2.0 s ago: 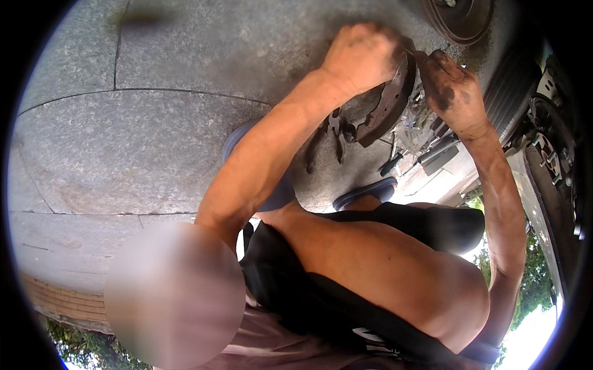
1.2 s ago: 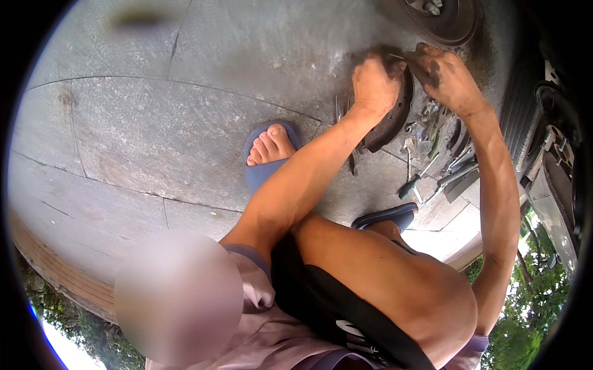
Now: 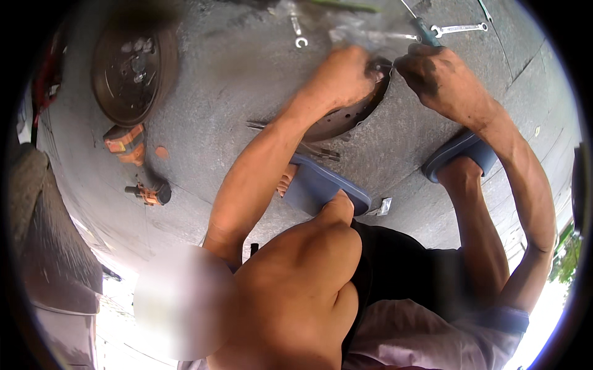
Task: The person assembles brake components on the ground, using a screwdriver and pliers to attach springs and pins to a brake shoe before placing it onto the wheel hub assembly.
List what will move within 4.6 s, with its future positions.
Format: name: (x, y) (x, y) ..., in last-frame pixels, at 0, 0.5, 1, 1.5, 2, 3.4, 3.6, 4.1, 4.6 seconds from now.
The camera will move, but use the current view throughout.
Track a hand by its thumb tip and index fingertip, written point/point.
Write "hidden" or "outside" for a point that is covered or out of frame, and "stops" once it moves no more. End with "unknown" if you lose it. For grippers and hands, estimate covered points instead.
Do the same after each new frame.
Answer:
small green-handled screwdriver: (389, 66) (392, 71) (393, 72) (391, 74) (391, 79) (391, 68) (391, 69) (401, 76) (390, 67)
left hand: (379, 75)/(367, 69) (377, 80)/(359, 82) (379, 80)/(358, 80) (380, 80)/(361, 73) (371, 82)/(364, 74) (363, 78)/(353, 74) (362, 81)/(356, 76) (368, 83)/(356, 75) (371, 80)/(356, 73)
right hand: (414, 75)/(406, 70) (412, 78)/(403, 69) (415, 81)/(405, 71) (413, 85)/(404, 73) (409, 90)/(402, 78) (413, 80)/(405, 70) (413, 77)/(404, 70) (423, 80)/(416, 74) (417, 67)/(407, 58)

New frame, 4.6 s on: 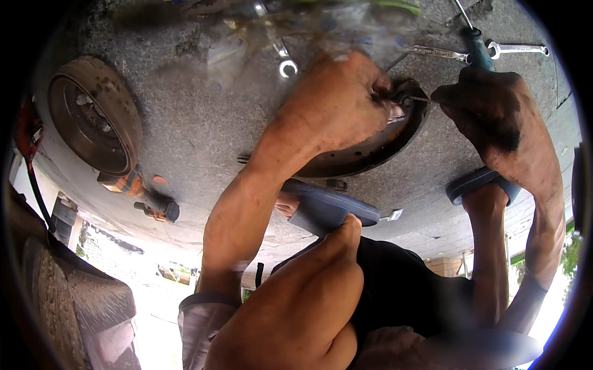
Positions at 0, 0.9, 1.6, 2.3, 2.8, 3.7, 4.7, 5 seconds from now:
curved brake shoe with lever: (382, 148) (385, 147) (388, 148) (390, 132) (392, 124) (448, 111) (457, 103) (457, 103)
small green-handled screwdriver: (423, 99) (412, 100) (389, 100) (411, 143) (428, 148) (566, 259) (531, 253) (500, 247)
left hand: (393, 111)/(373, 90) (393, 110)/(388, 95) (395, 113)/(391, 99) (400, 105)/(391, 88) (403, 101)/(387, 86) (448, 74)/(442, 75) (461, 166)/(467, 107) (473, 182)/(504, 118)
right hand: (461, 107)/(451, 90) (445, 129)/(445, 127) (433, 107)/(437, 100) (423, 50)/(423, 41) (443, 40)/outside unknown

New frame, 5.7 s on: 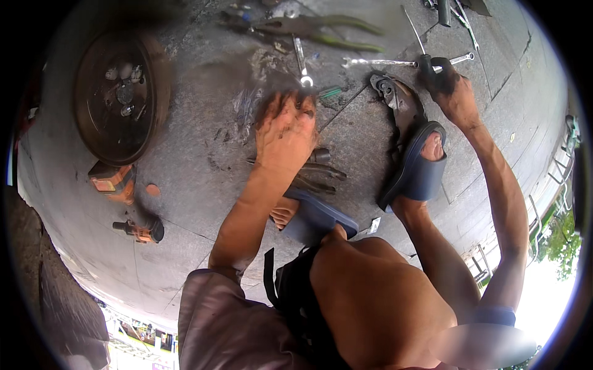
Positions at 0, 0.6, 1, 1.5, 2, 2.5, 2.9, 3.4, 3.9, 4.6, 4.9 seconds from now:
large teal-handled screwdriver: (425, 65) (449, 106) (393, 154) (441, 183) (442, 136) (441, 138) (438, 132) stops
pliers with yellow-green handles: (317, 29) (317, 29) (294, 26) (448, 30) (522, 175) (490, 221) (474, 213) (474, 211) (476, 214) (476, 222) (476, 221)
left hand: (309, 124)/(311, 95) (415, 119)/(440, 68) (385, 163)/(398, 130) (426, 183)/(437, 168) (463, 176)/(464, 170) (451, 171)/(451, 165) (448, 168)/(453, 160) (466, 165)/(464, 157) (473, 159)/(465, 154) (467, 159)/(457, 156) (468, 164)/(458, 161)
right hand: (429, 75)/(436, 65) (450, 64)/(440, 72) (346, 43)/(313, 5) (472, 63)/(452, 31) (510, 195)/(514, 186) (487, 236)/(492, 226) (477, 241)/(485, 232) (472, 247)/(482, 239) (470, 251)/(483, 242) (455, 251)/(467, 241) (441, 245)/(449, 232)

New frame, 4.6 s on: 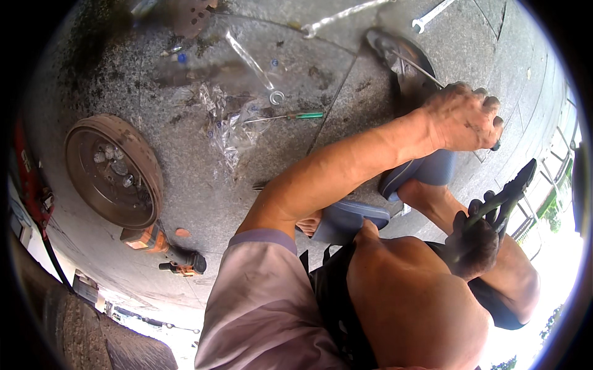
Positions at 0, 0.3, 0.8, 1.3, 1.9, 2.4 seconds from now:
pliers with yellow-green handles: (509, 196) (508, 196) (510, 201) (526, 208) (505, 181) (513, 166)
left hand: (488, 125)/(476, 124) (491, 132)/(479, 130) (485, 136)/(473, 128) (481, 135)/(467, 132) (474, 139)/(463, 134) (478, 144)/(466, 143)
right hand: (489, 236)/(502, 216) (472, 233)/(482, 209) (465, 237)/(481, 213) (500, 219)/(520, 196) (481, 198)/(510, 174) (483, 180)/(517, 164)

